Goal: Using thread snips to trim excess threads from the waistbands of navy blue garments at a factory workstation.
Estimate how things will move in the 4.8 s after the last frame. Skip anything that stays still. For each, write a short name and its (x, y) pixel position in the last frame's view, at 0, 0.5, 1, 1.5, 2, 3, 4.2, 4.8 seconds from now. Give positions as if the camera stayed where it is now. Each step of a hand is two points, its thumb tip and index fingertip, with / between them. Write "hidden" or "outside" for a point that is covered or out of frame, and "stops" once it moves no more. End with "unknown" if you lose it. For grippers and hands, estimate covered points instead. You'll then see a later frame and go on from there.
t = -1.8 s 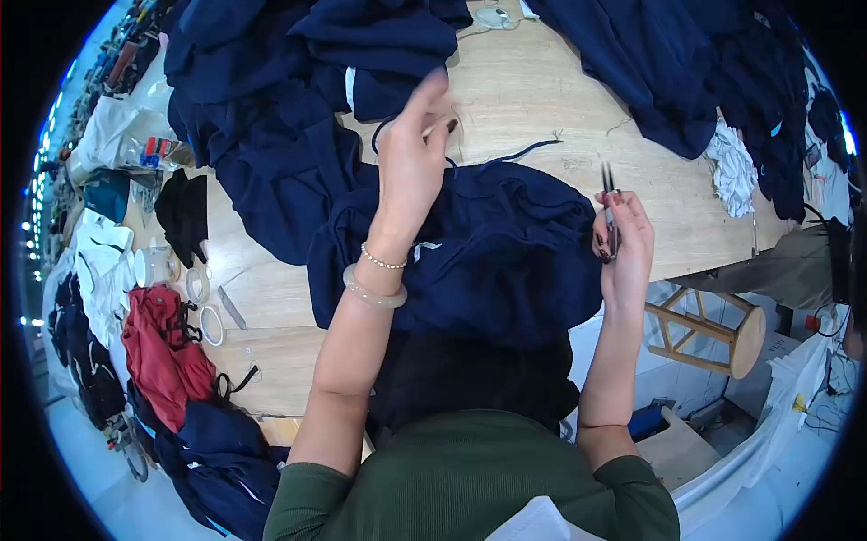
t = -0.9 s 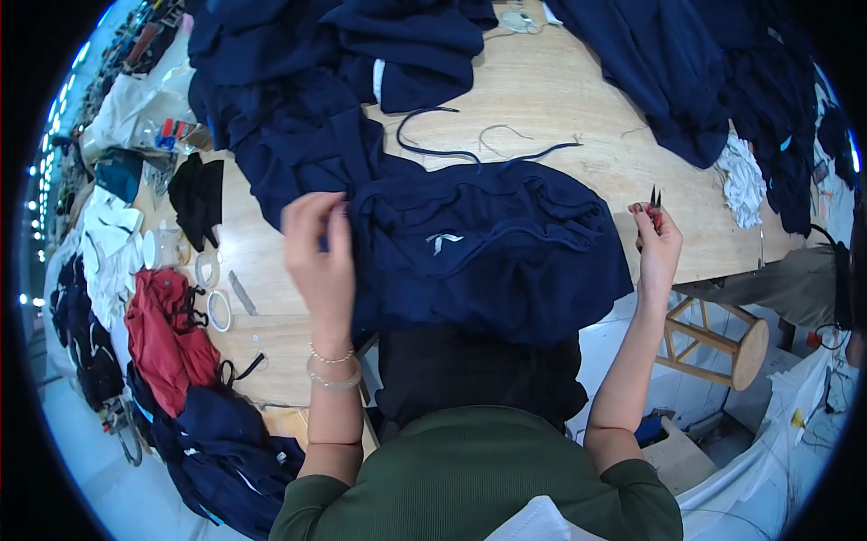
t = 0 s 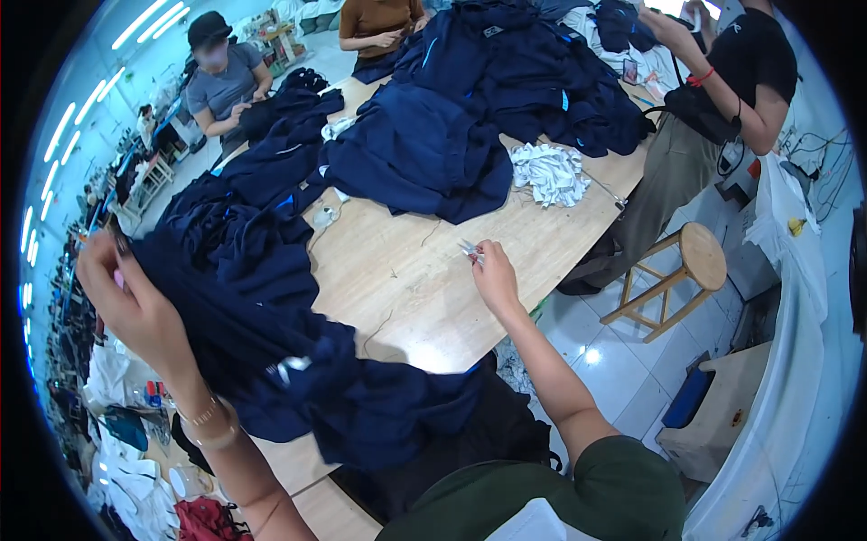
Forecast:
navy shorts with drawstring: (305, 372) (372, 306) (382, 318) (392, 320) (621, 274) (643, 220) (663, 223) hidden
left hand: (117, 249)/(111, 237) (371, 168)/(367, 165) (384, 183)/(375, 177) (372, 217)/(371, 206) (348, 362)/(355, 355) (415, 400)/(396, 372) (420, 399)/(400, 371) (395, 396)/(384, 380)
right hand: (476, 263)/(480, 251) (474, 201)/(471, 190) (386, 212)/(387, 202) (377, 265)/(369, 242) (691, 239)/(670, 243) (688, 170)/(685, 167) (712, 167)/(732, 187) (413, 279)/(407, 256)

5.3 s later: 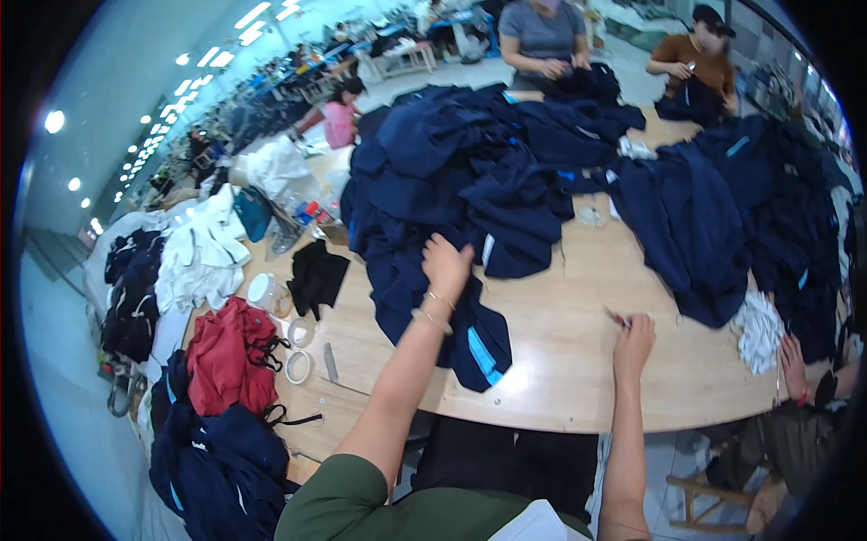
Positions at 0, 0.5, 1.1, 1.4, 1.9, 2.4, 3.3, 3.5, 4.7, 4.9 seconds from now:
red-handled thread snips: (620, 321) (642, 324) (658, 320) (677, 332) (676, 385) (597, 379) (665, 374) (648, 389) (632, 355) (622, 349)
navy shorts with light blue stripe and logo: (440, 311) (403, 300) (303, 231) (515, 308) (546, 346) (535, 346) (534, 345) (526, 351) (544, 357) (547, 358)
left hand: (469, 250)/(439, 239) (407, 320)/(386, 297) (224, 153)/(246, 136) (381, 235)/(400, 221) (507, 393)/(511, 377) (506, 329)/(506, 326) (443, 381)/(440, 348) (462, 385)/(461, 336) (536, 322)/(537, 315) (502, 335)/(510, 325)
right hand: (625, 328)/(627, 322) (641, 331)/(644, 329) (643, 328)/(650, 320) (660, 338)/(671, 328) (658, 371)/(657, 387) (601, 384)/(595, 363) (684, 357)/(685, 352) (665, 376)/(665, 369) (628, 364)/(631, 353) (619, 355)/(624, 345)

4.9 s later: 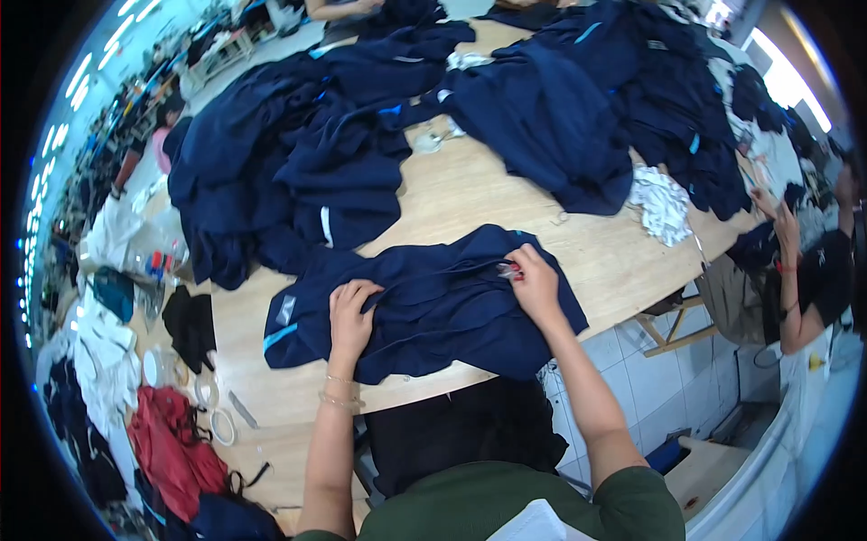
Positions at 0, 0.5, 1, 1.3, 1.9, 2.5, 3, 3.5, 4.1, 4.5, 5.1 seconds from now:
red-handled thread snips: (511, 270) (589, 182) (582, 130) (578, 104) (492, 135) (609, 156) (609, 176) (617, 178) stops
navy shorts with light blue stripe and logo: (433, 308) (434, 294) (455, 297) stops
plain navy garment: (545, 128) (545, 128) (545, 128) (556, 116) (549, 121) (553, 118) (567, 119) (561, 125) (564, 117) (562, 111) (605, 92)
left hand: (377, 304)/(380, 291) (358, 293)/(357, 282) (363, 293)/(363, 280) (357, 298)/(357, 285) unknown
right hand: (511, 273)/(511, 262) (583, 175)/(580, 170) (534, 80)/(533, 75) (573, 105)/(573, 105) (497, 139)/(490, 131) (607, 152)/(609, 136) (601, 165)/(603, 167) (603, 168)/(603, 165) (607, 171)/(613, 172) (604, 163)/(604, 169) (599, 171)/(606, 166)

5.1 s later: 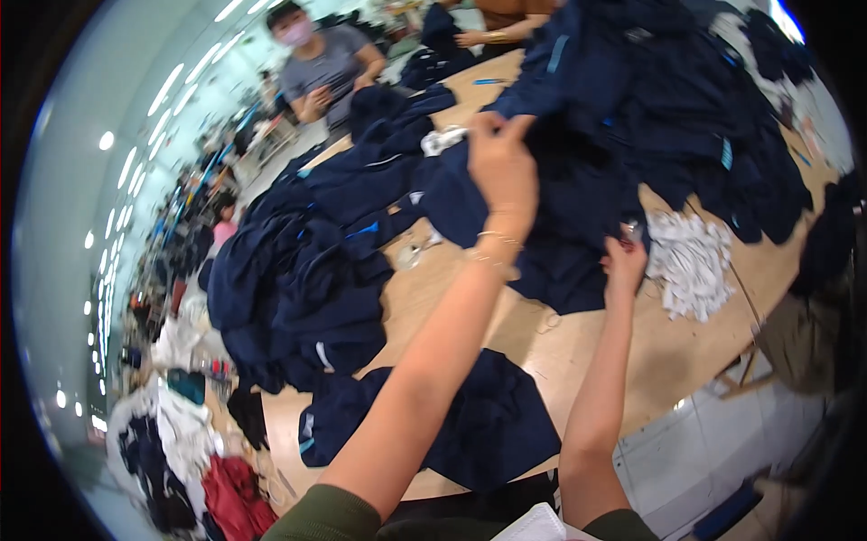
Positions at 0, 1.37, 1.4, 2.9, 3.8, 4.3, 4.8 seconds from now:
red-handled thread snips: (630, 238) (641, 257) (638, 257) (632, 238) (651, 234) (680, 268) (594, 391)
plain navy garment: (562, 149) (543, 154) (536, 153) (537, 183) (540, 200) stops
left hand: (513, 140)/(525, 119) (557, 154)/(549, 161) (547, 143)/(539, 157) (563, 186)/(560, 179) (480, 206)/(501, 186) (313, 476)/(312, 468) (348, 464)/(328, 446)
right hand: (605, 237)/(616, 224) (655, 233)/(638, 212) (655, 233)/(637, 211) (614, 243)/(608, 225) (666, 225)/(660, 195) (697, 237)/(667, 217) (595, 396)/(593, 384)

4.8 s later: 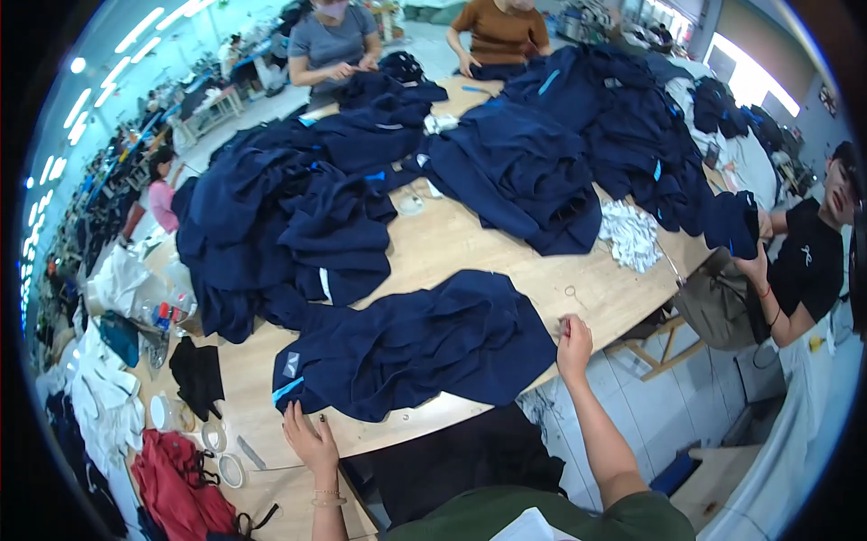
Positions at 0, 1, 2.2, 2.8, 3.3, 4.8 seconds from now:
red-handled thread snips: (564, 327) (566, 325) (556, 295) stops
left hand: (323, 423)/(300, 401) (338, 420)/(305, 398) (271, 369)/(238, 366) (460, 390)/(449, 366) (643, 486)/(622, 461) (699, 478)/(669, 453)
right hand: (564, 331)/(563, 320) (577, 325)/(578, 315) (576, 262)/(598, 255) (492, 211)/(495, 185) (457, 229)/(448, 210) (495, 223)/(489, 191)

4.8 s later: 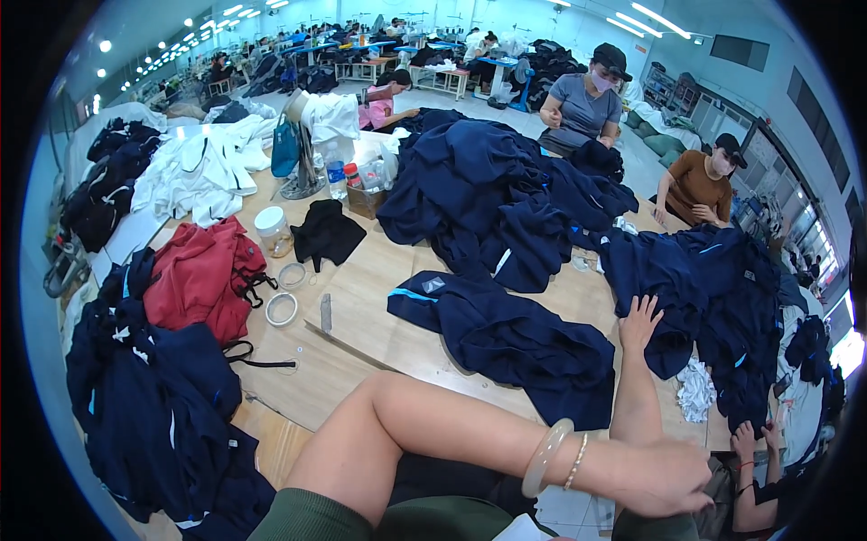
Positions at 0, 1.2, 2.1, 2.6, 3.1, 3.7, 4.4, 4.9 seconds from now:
left hand: (696, 513)/(676, 498) (677, 488)/(693, 474) (406, 371)/(416, 344) (413, 367)/(424, 343) (459, 390)/(465, 385) (468, 430)/(469, 436) (467, 429)/(467, 441) (465, 438)/(457, 444)
right hand: (624, 319)/(636, 295) (622, 331)/(635, 312) (550, 459)/(553, 435) (551, 460)/(555, 437) (546, 444)/(548, 429) (506, 423)/(507, 430) (491, 430)/(489, 435) (489, 433)/(482, 433)

